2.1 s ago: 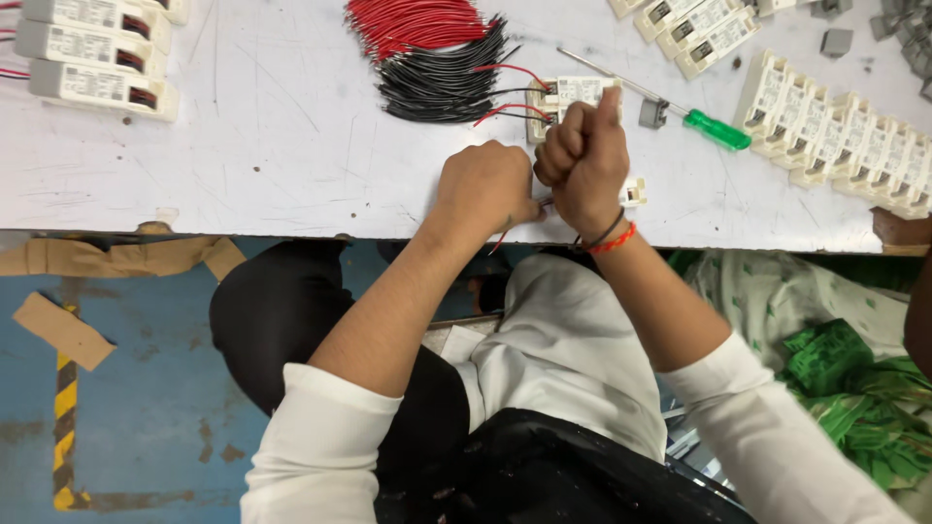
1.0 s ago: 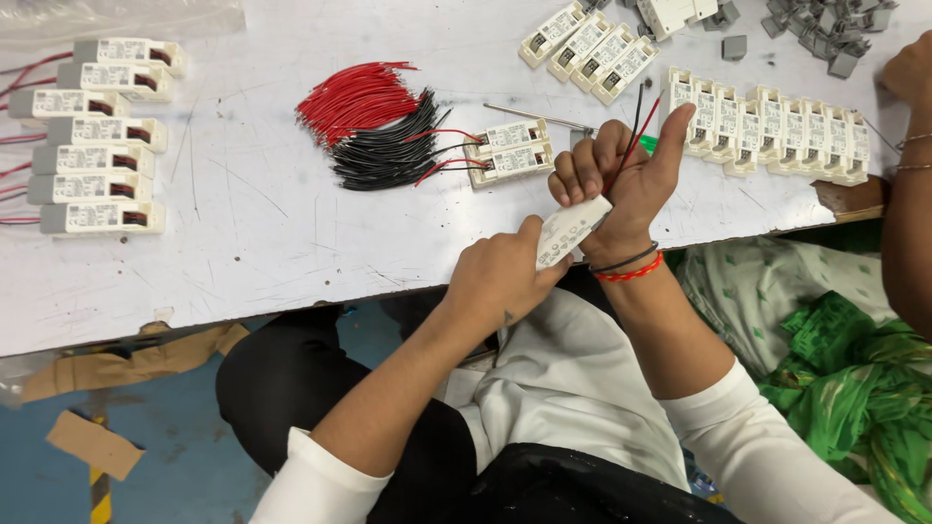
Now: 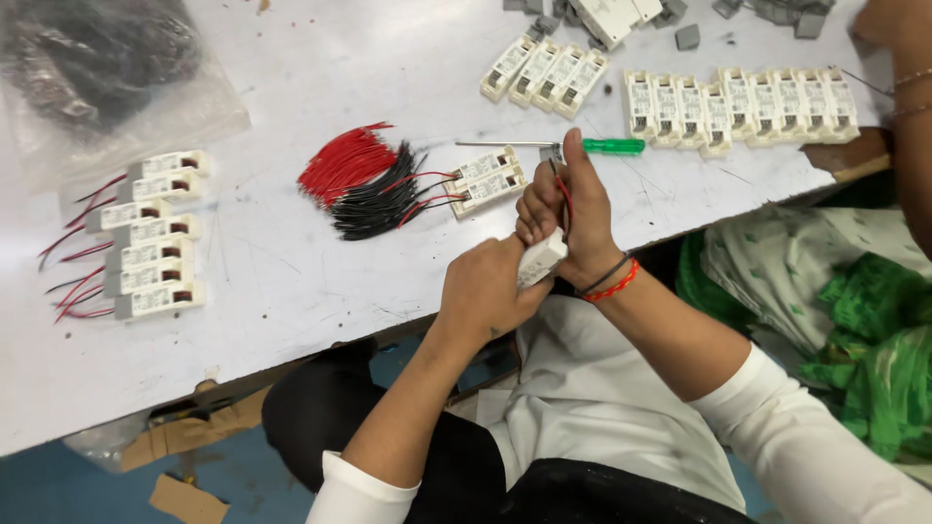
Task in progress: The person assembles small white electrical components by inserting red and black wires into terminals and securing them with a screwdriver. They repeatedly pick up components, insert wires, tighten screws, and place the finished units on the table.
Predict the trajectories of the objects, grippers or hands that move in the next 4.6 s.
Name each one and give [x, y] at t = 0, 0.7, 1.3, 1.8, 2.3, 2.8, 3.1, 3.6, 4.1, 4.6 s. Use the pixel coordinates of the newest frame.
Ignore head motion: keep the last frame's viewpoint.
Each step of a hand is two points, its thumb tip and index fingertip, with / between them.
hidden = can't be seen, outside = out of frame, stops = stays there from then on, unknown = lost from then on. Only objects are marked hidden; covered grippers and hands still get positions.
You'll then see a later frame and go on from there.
white wired component: [540, 259] [80, 360] [100, 318] stops
white wired component: [488, 192] [488, 192] [488, 192] [488, 192] [510, 231] [508, 236] [517, 232] stops
grey plastic cap: [550, 153] [550, 153] [550, 153] [555, 199] [543, 198] [477, 241] [484, 241] [484, 243] [491, 245] hidden
left hand: [549, 279]/[522, 252] [108, 335]/[76, 364] [315, 243]/[290, 220] [433, 232]/[435, 212] [457, 246]/[461, 247] [460, 253]/[462, 250] [457, 254]/[462, 251] [459, 253]/[463, 250] [471, 257]/[461, 259] [475, 266]/[462, 265]
right hand: [586, 134]/[562, 201] [567, 198]/[562, 222] [549, 191]/[556, 171] [545, 209]/[555, 190] [535, 214]/[539, 184] [488, 262]/[460, 229] [494, 260]/[476, 228] [501, 258]/[482, 232] [481, 200]/[463, 180] [537, 105]/[516, 168]

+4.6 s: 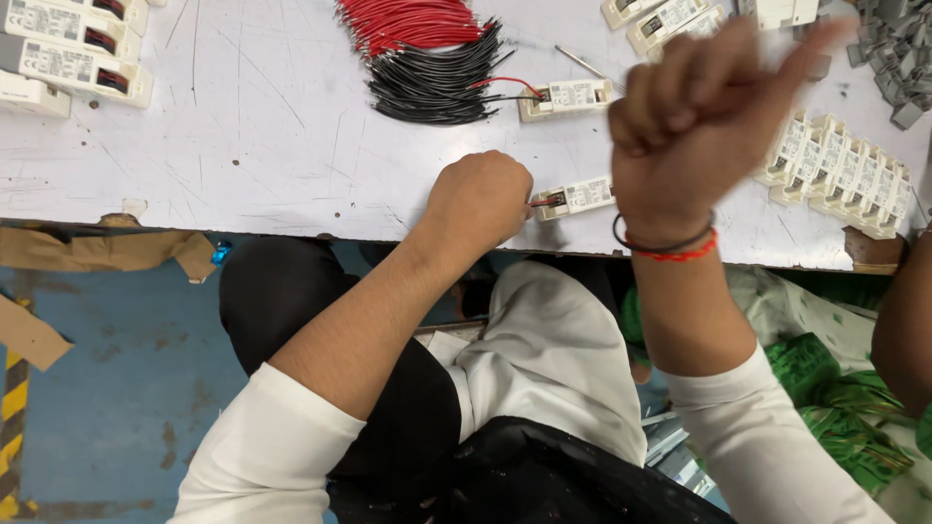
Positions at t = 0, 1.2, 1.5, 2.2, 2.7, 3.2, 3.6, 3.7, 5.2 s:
white wired component: [575, 198] [576, 181] [582, 188] [592, 191] [612, 218] [583, 227] [595, 212] [594, 209] [603, 184]
grey plastic cap: hidden hidden hidden outside [664, 88] [709, 193] [699, 205] [702, 209] [594, 183]
grey plastic cap: hidden hidden hidden outside [594, 44] stops
left hand: [523, 217]/[508, 208] [525, 200]/[521, 197] [525, 199]/[522, 198] [532, 203]/[530, 200] [553, 233]/[549, 211] [535, 232]/[523, 221] [544, 214]/[531, 215] [544, 213]/[530, 214] [526, 198]/[510, 193]
right hand: [761, 69]/[667, 133] [726, 48]/[716, 43] unknown

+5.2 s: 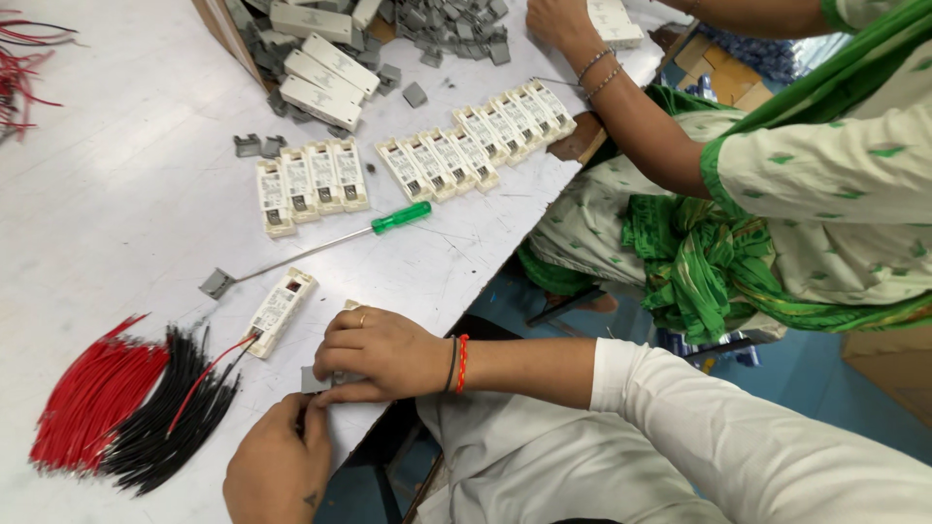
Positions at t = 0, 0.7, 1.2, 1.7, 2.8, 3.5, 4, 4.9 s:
white wired component: [338, 349] hidden hidden [318, 418] [244, 479] [278, 478] [301, 499] outside
grey plastic cap: [313, 380] [333, 374] [345, 371] [238, 490] [213, 515] hidden hidden outside
left hand: [317, 401]/[310, 402] [324, 429]/[314, 421] [333, 413]/[326, 409] [352, 405]/[354, 410] [319, 400]/[308, 401] [395, 388]/[359, 385] [402, 403]/[367, 383] outside
right hand: [324, 405]/[323, 377] [353, 433]/[333, 423] [354, 421]/[343, 406] [361, 386]/[344, 377] [290, 326]/[316, 344] [303, 241]/[334, 326] [291, 274]/[330, 337] [353, 317]/[360, 330]

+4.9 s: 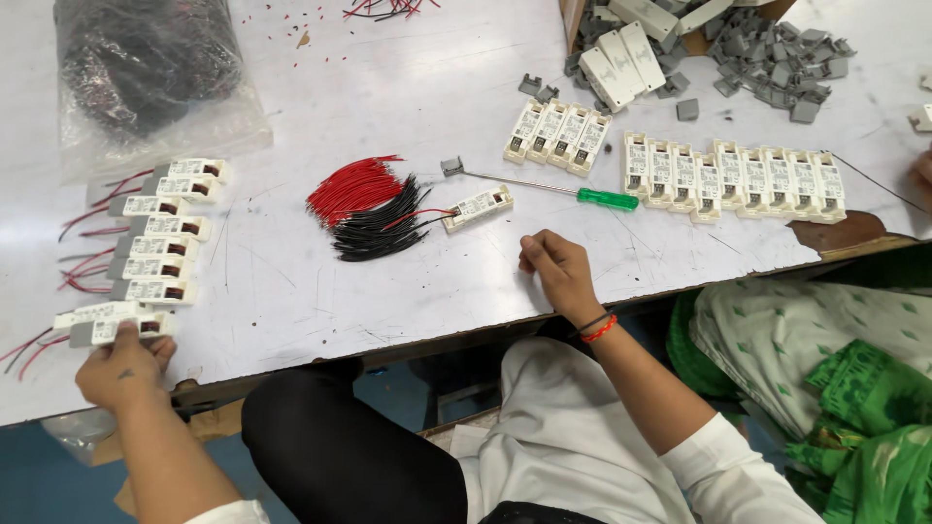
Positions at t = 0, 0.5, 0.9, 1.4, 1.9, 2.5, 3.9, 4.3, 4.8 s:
white wired component: [124, 329] [147, 304] stops
white wired component: [478, 208] [478, 208] [483, 210] [499, 254] [506, 257] [513, 254] [522, 260] [522, 262] [512, 270]
grey plastic cap: [82, 335] [104, 301] stops
grey plastic cap: [451, 166] [451, 166] [458, 162] [502, 228] [507, 231] [513, 234] [489, 265] [489, 265] [490, 279]
left hand: [131, 321]/[138, 326] [293, 264]/[242, 241] [456, 242]/[459, 228] [464, 250]/[463, 236] [410, 273]/[420, 266] [454, 239]/[455, 233] [471, 269]/[480, 270] [500, 285]/[485, 264] [494, 294]/[488, 271]
right hand: [529, 241]/[524, 257] [492, 169]/[497, 156] [458, 170]/[459, 160] [518, 239]/[502, 227] [507, 265]/[494, 256] [527, 249]/[506, 226] [508, 281]/[503, 262] [503, 282]/[499, 266] [504, 289]/[489, 255]

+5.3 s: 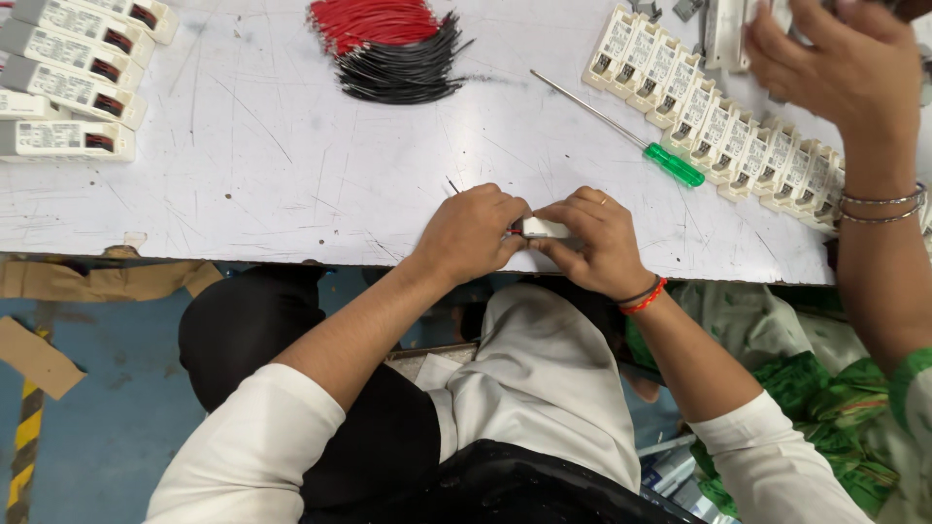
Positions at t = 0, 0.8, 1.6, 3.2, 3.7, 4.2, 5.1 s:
white wired component: [553, 229] [602, 220] outside hidden hidden hidden hidden
left hand: [523, 239]/[521, 218] [565, 250]/[579, 184] outside unknown
right hand: [539, 242]/[542, 211] [676, 128]/[635, 191] [661, 174]/[602, 182] [638, 163]/[606, 176] [621, 159]/[593, 171] [592, 163]/[578, 173] [595, 195]/[583, 202]

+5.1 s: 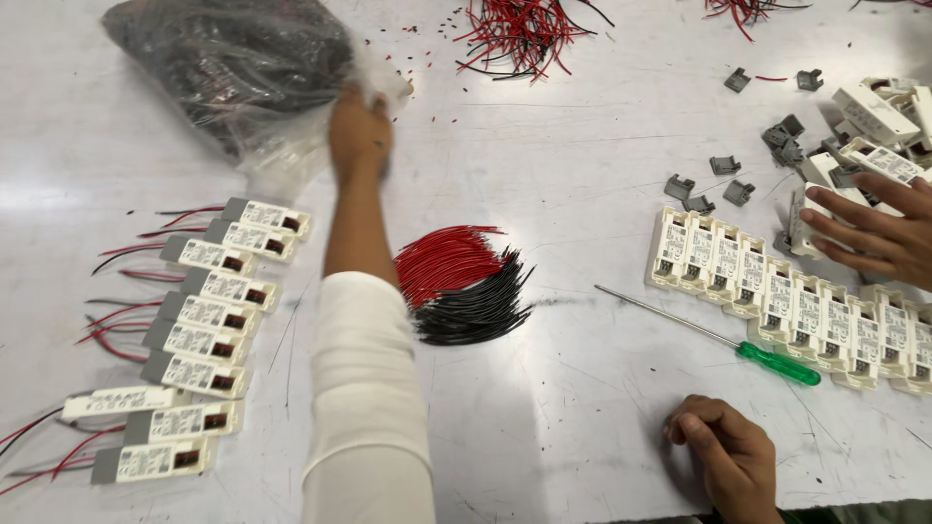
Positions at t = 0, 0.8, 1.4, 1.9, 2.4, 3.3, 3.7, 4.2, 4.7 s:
green-handled screwdriver: [717, 338] [717, 338] [683, 350] [773, 440] [897, 463] [724, 487] [693, 477] [715, 448] [930, 451]
clear plastic bag of black wires: [248, 76] [356, 141] [356, 141] [356, 141] [356, 141] [356, 141] [356, 141] [356, 141] hidden
row of white unwired components: [717, 262] [717, 262] [717, 262] [717, 262] [715, 276] [617, 396] [623, 387] [624, 383] [616, 376]
left hand: [378, 100]/[353, 90] [664, 484]/[668, 444] [634, 498]/[631, 460] [651, 480]/[635, 426] [763, 315]/[695, 204] [614, 504]/[603, 344] [633, 489]/[621, 349] [637, 477]/[622, 348] [492, 333]/[489, 311]
right hand: [693, 422]/[679, 428] [644, 414]/[640, 419] [709, 391]/[708, 375] [816, 495]/[811, 481] outside outside/[765, 509] outside/[718, 499] [743, 503]/[750, 467] outside

